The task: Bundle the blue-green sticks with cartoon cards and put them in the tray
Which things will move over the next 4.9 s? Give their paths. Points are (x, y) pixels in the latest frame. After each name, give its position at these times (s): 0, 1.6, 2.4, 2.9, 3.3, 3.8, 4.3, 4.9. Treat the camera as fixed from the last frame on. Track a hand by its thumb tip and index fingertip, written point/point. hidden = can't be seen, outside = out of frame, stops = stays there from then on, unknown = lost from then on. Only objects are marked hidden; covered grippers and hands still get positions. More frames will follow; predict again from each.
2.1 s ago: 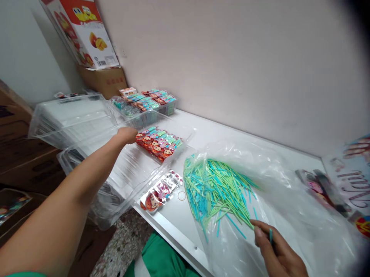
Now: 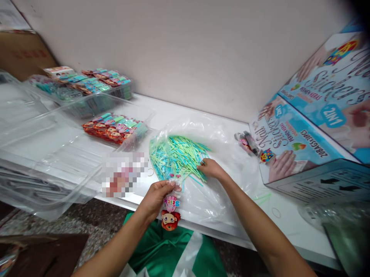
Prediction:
red-haired cartoon card sleeve: (171, 208) (171, 206) (170, 207) (172, 203) (176, 204) (180, 187) (185, 191) (174, 225)
bunch of blue-green sticks: (202, 164) (215, 163) (212, 168) (208, 165) (192, 177) (191, 181) (189, 188) (192, 192)
left hand: (177, 182)/(179, 188) (177, 181)/(178, 187) (175, 182)/(177, 188) (180, 183)/(180, 186) (186, 186)/(183, 188) (186, 188)/(185, 192) (182, 192)/(187, 189) (197, 196)/(195, 203)
right hand: (198, 167)/(201, 169) (210, 163)/(208, 164) (211, 166)/(209, 166) (205, 168)/(205, 172) (191, 182)/(195, 186) (194, 190)/(186, 183) (196, 197)/(183, 178) (191, 179)/(181, 172)

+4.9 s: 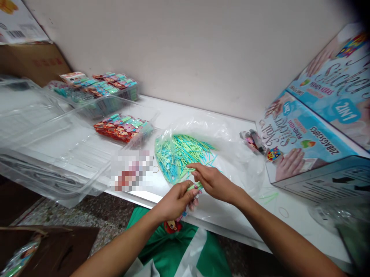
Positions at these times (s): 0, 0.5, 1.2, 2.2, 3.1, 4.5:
red-haired cartoon card sleeve: (178, 216) (181, 213) (185, 213) (186, 216) (185, 216) (181, 210)
bunch of blue-green sticks: (195, 186) (190, 179) (191, 181) (193, 185) stops
left hand: (200, 190)/(198, 197) (193, 183)/(196, 189) (193, 183)/(197, 189) (193, 186)/(196, 195) (193, 186)/(196, 192) (195, 189)/(194, 190)
right hand: (194, 174)/(184, 168) (196, 177)/(194, 178) (196, 176)/(194, 177) (198, 176)/(197, 178) (201, 178)/(200, 180) (203, 177)/(198, 179)

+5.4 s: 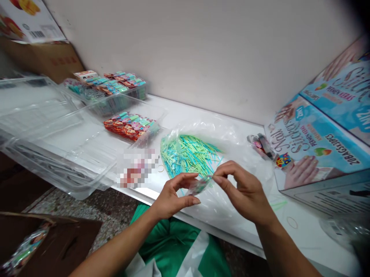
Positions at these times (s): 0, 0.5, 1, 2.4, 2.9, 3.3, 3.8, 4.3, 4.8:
red-haired cartoon card sleeve: (198, 187) (131, 136) (120, 116) hidden hidden hidden hidden hidden hidden
bunch of blue-green sticks: (202, 185) (134, 123) (127, 109) hidden hidden hidden hidden hidden hidden
red-haired cartoon card sleeve: hidden (137, 168) (137, 168) (149, 160) (156, 169) (157, 151) (162, 156) (163, 155) (161, 159)
left hand: (200, 203)/(198, 176) (137, 132)/(133, 124) (124, 105)/(113, 98) (148, 157)/(148, 153) (158, 157)/(150, 157) (161, 149)/(156, 146) (164, 142)/(163, 139) (170, 153)/(171, 150) (167, 159)/(168, 156)
right hand: (216, 181)/(215, 183) (222, 172)/(220, 170) (222, 175)/(219, 173) (212, 177)/(212, 177) (214, 168)/(217, 167) (220, 168)/(223, 169) (218, 170)/(220, 169) (234, 173)/(229, 174) (220, 167)/(223, 172)

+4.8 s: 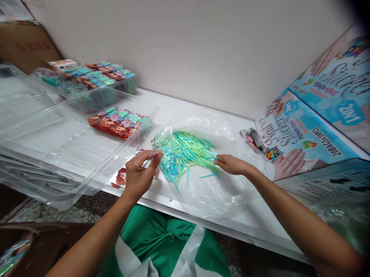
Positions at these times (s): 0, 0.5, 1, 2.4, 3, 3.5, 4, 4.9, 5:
red-haired cartoon card sleeve: (154, 159) (159, 162) (159, 166) (170, 176) (186, 183) (186, 181) (186, 182) (190, 189) (185, 192)
bunch of blue-green sticks: (216, 159) (225, 162) (217, 164) (227, 164) (203, 167) (197, 175) (198, 176) (193, 187) (195, 190)
left hand: (161, 159)/(162, 155) (165, 164)/(165, 159) (166, 165)/(164, 162) (175, 172)/(173, 167) (193, 182)/(191, 184) (193, 185)/(192, 187) (190, 185)/(190, 184) (192, 194)/(192, 193) (192, 195)/(193, 197)
right hand: (215, 163)/(218, 167) (224, 165)/(225, 164) (215, 166)/(218, 167) (225, 164)/(223, 165) (203, 172)/(202, 174) (197, 180)/(199, 182) (199, 185)/(192, 178) (204, 195)/(185, 175) (199, 198)/(183, 181)

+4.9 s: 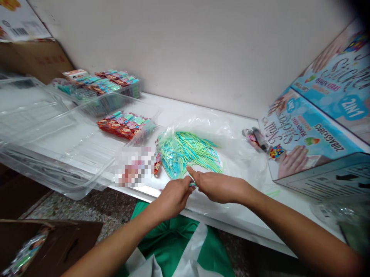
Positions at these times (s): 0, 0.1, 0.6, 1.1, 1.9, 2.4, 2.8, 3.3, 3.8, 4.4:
red-haired cartoon card sleeve: (190, 183) (186, 186) (193, 198) (187, 197) (190, 201) (190, 204) (191, 206) (189, 205) (187, 204) (189, 201)
left hand: (193, 189)/(193, 188) (192, 189)/(193, 191) (199, 189)/(199, 195) (193, 179)/(194, 185) (196, 181)/(198, 187) (196, 183)/(200, 189) (197, 183)/(202, 191) (197, 183)/(201, 194) (198, 184)/(196, 189) (202, 185)/(200, 189)
right hand: (204, 190)/(186, 172) (199, 192)/(184, 176) (189, 177)/(180, 161) (197, 173)/(194, 176) (200, 174)/(199, 175) (199, 174)/(198, 174) (198, 173)/(196, 173) (199, 175)/(197, 173) (226, 162)/(228, 160) (212, 158)/(210, 153)

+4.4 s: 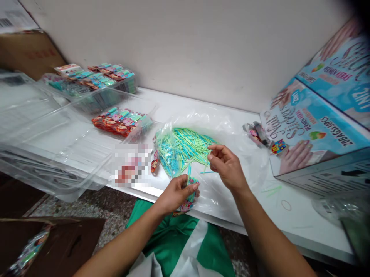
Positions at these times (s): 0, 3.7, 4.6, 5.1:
red-haired cartoon card sleeve: (155, 162) (150, 160) (185, 192) (177, 193)
left hand: (200, 184)/(198, 188) (151, 163)/(150, 160) (178, 179)/(180, 178) (182, 177)/(182, 178)
right hand: (211, 156)/(210, 150) (201, 174)/(196, 172) (185, 176)/(186, 177) (214, 166)/(218, 161)

